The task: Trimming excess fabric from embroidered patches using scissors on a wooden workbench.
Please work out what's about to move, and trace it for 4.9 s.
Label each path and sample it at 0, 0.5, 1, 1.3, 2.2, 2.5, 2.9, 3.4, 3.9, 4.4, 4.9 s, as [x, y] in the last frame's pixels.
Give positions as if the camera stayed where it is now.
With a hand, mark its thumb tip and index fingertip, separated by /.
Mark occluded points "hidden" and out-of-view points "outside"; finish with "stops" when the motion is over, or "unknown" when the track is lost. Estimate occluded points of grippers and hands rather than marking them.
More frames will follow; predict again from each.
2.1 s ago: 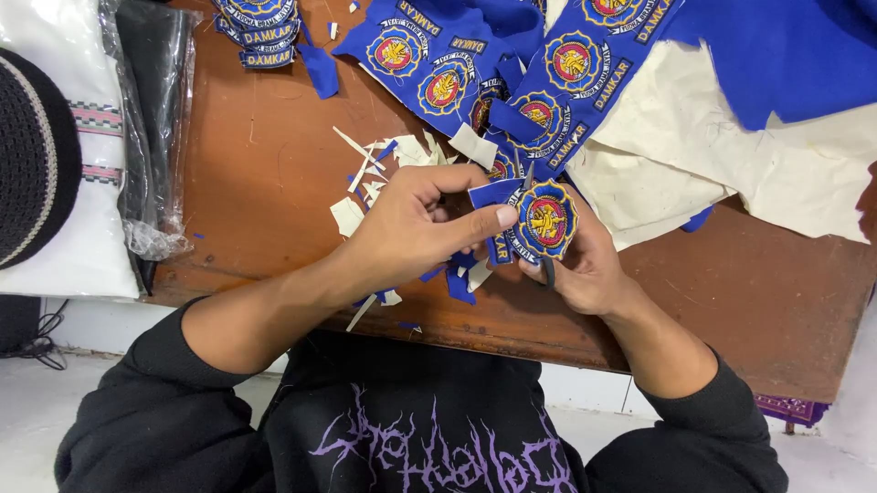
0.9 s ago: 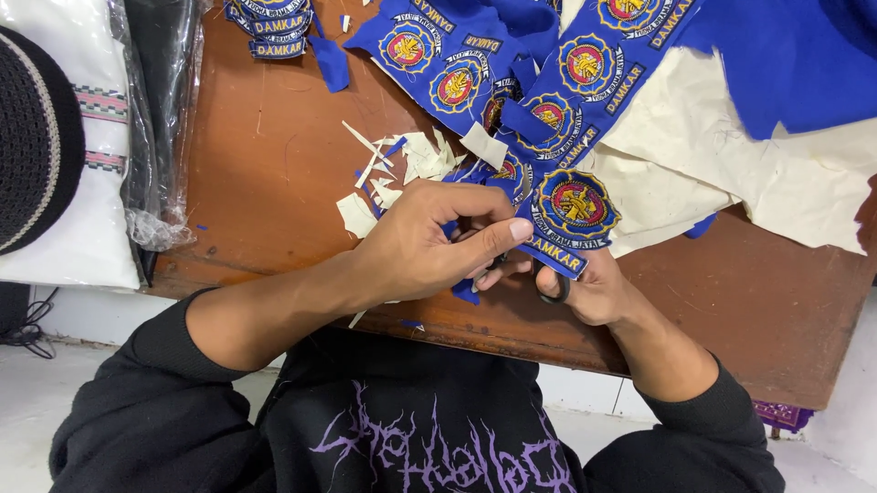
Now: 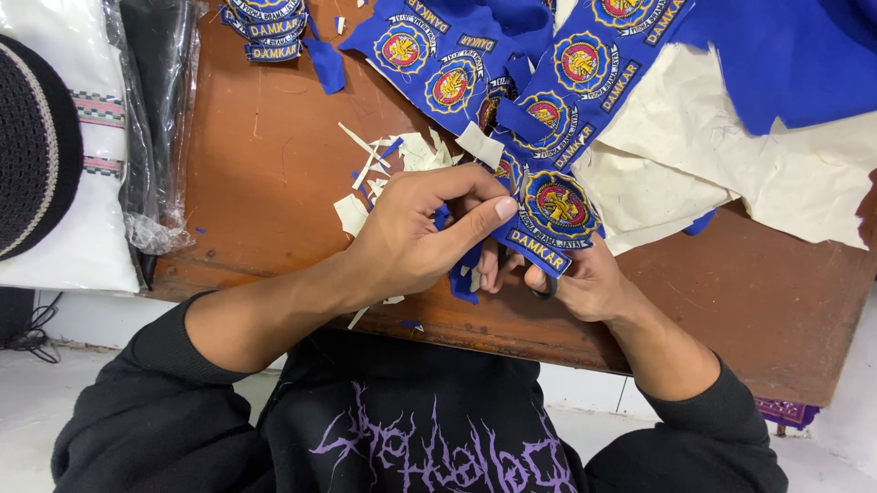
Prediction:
blue embroidered DAMKAR patch: [552, 220] [548, 238] [541, 241] [544, 241] [556, 257] [539, 241] [548, 214] [520, 204] [513, 223] [507, 217] [478, 153]
black-handled scissors: [543, 274] [559, 288] [554, 293] [555, 294] [602, 176] [580, 200] [603, 187] [597, 181] [584, 187] [584, 191] [551, 203]
left hand: [512, 207]/[508, 228] [511, 217]/[505, 239] [507, 217]/[491, 238] [504, 216]/[494, 239] [519, 229]/[513, 250] [521, 216]/[517, 238] [539, 231]/[535, 220] [518, 191]/[514, 169] [516, 199]/[516, 188] [540, 211]/[535, 194] [506, 142]/[507, 122]
right hand: [524, 277]/[504, 271] [544, 292]/[538, 188] [532, 285]/[513, 208] [524, 282]/[522, 204] [622, 217]/[577, 158] [543, 229]/[571, 177] [556, 210]/[601, 165] [558, 204]/[593, 155] [548, 210]/[578, 165] [553, 207]/[577, 167] [548, 234]/[534, 180]

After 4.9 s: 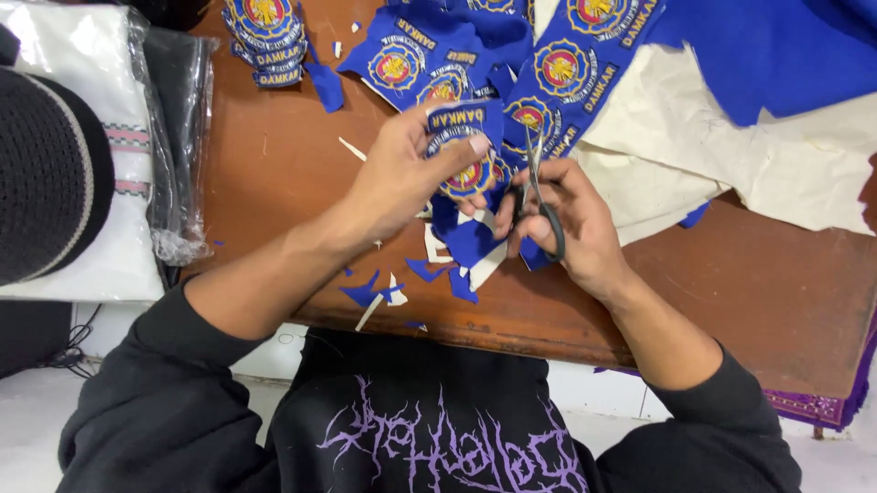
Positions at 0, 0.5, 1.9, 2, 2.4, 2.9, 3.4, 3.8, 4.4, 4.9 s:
blue embroidered DAMKAR patch: [462, 153] [467, 157] [468, 162] [467, 160] [467, 162] stops
black-handled scissors: [533, 196] [515, 202] stops
left hand: [485, 142]/[488, 124] [481, 141]/[483, 144] [484, 146]/[471, 182] [483, 144]/[473, 180] [482, 146]/[478, 180] [483, 146]/[477, 182] [482, 148]/[478, 181] [482, 148]/[472, 182] [485, 155]/[468, 189] [483, 152]/[463, 188]
right hand: [529, 223]/[519, 176] [510, 224]/[492, 187] [512, 232]/[491, 205] [512, 231]/[491, 205] [513, 232]/[498, 227] [514, 232]/[494, 218] [513, 232]/[496, 222] [512, 235]/[491, 218] [511, 234]/[492, 218] [511, 236]/[490, 211]

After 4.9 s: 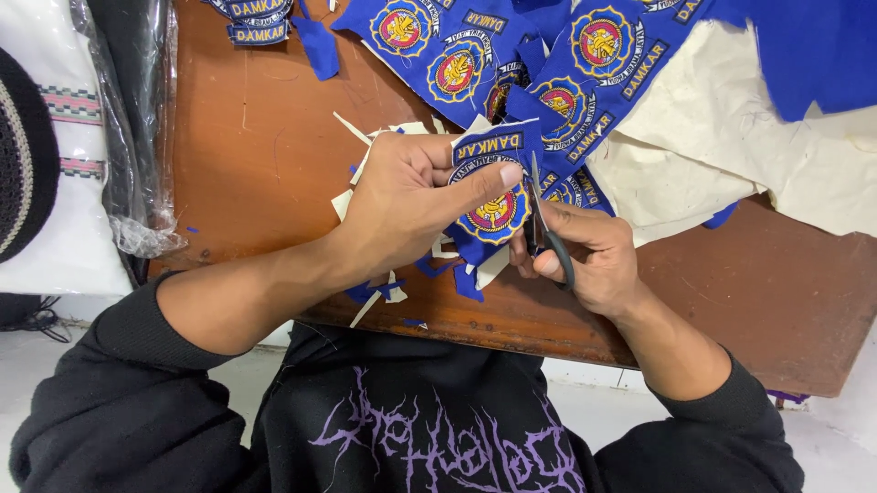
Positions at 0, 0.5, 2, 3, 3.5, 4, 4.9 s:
left hand: [515, 169]/[486, 209] [514, 178]/[499, 203] [516, 179]/[510, 189] [515, 181]/[518, 181] [515, 179]/[518, 180] [514, 182]/[513, 190] [516, 175]/[517, 182]
right hand: [536, 262]/[509, 223] [539, 271]/[508, 214] [547, 271]/[511, 247] [545, 268]/[514, 254] [538, 265]/[507, 229] [541, 267]/[511, 253] [539, 265]/[504, 226]

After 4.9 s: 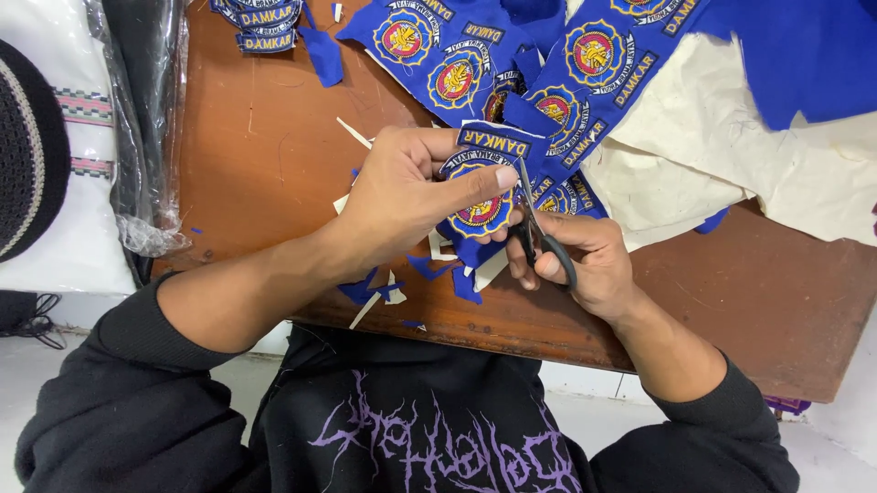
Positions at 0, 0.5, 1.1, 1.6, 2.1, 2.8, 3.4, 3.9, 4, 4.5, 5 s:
left hand: [513, 174]/[515, 182] [513, 178]/[508, 193] [512, 179]/[512, 189] [513, 178]/[508, 192] [522, 185]/[520, 181] [519, 172]/[499, 197] [516, 175]/[505, 193] [515, 173]/[508, 197] [515, 173]/[508, 197] [496, 158]/[449, 197] [503, 169]/[499, 195]

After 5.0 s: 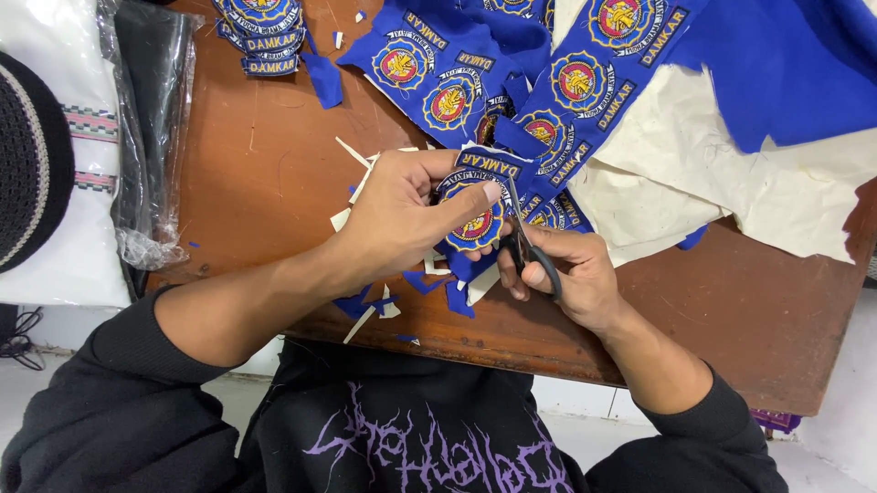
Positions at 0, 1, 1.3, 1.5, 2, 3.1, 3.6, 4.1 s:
left hand: [494, 185]/[491, 210] [500, 190]/[484, 223] [500, 192]/[485, 222] [503, 193]/[484, 225] [503, 193]/[465, 230] [487, 183]/[483, 195] [491, 195]/[502, 190] [489, 202]/[501, 200]

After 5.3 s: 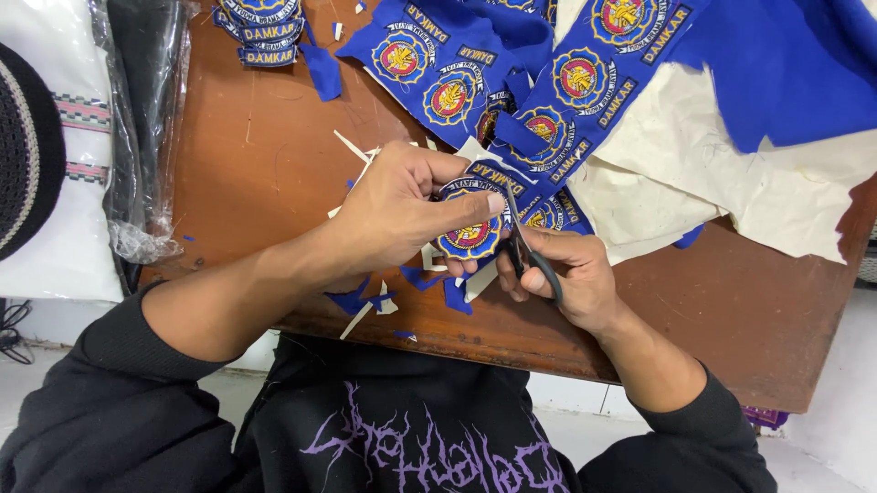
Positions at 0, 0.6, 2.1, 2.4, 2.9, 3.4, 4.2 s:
left hand: [491, 210]/[500, 213] [495, 216]/[503, 220] [502, 213]/[470, 241] [502, 215]/[438, 230] [503, 212]/[468, 242] [499, 189]/[448, 210] [496, 192]/[417, 205]
right hand: [515, 276]/[492, 227] [515, 284]/[493, 234] [520, 289]/[492, 233] [523, 288]/[493, 235] [521, 285]/[491, 249] [525, 277]/[500, 254] [521, 275]/[495, 240]

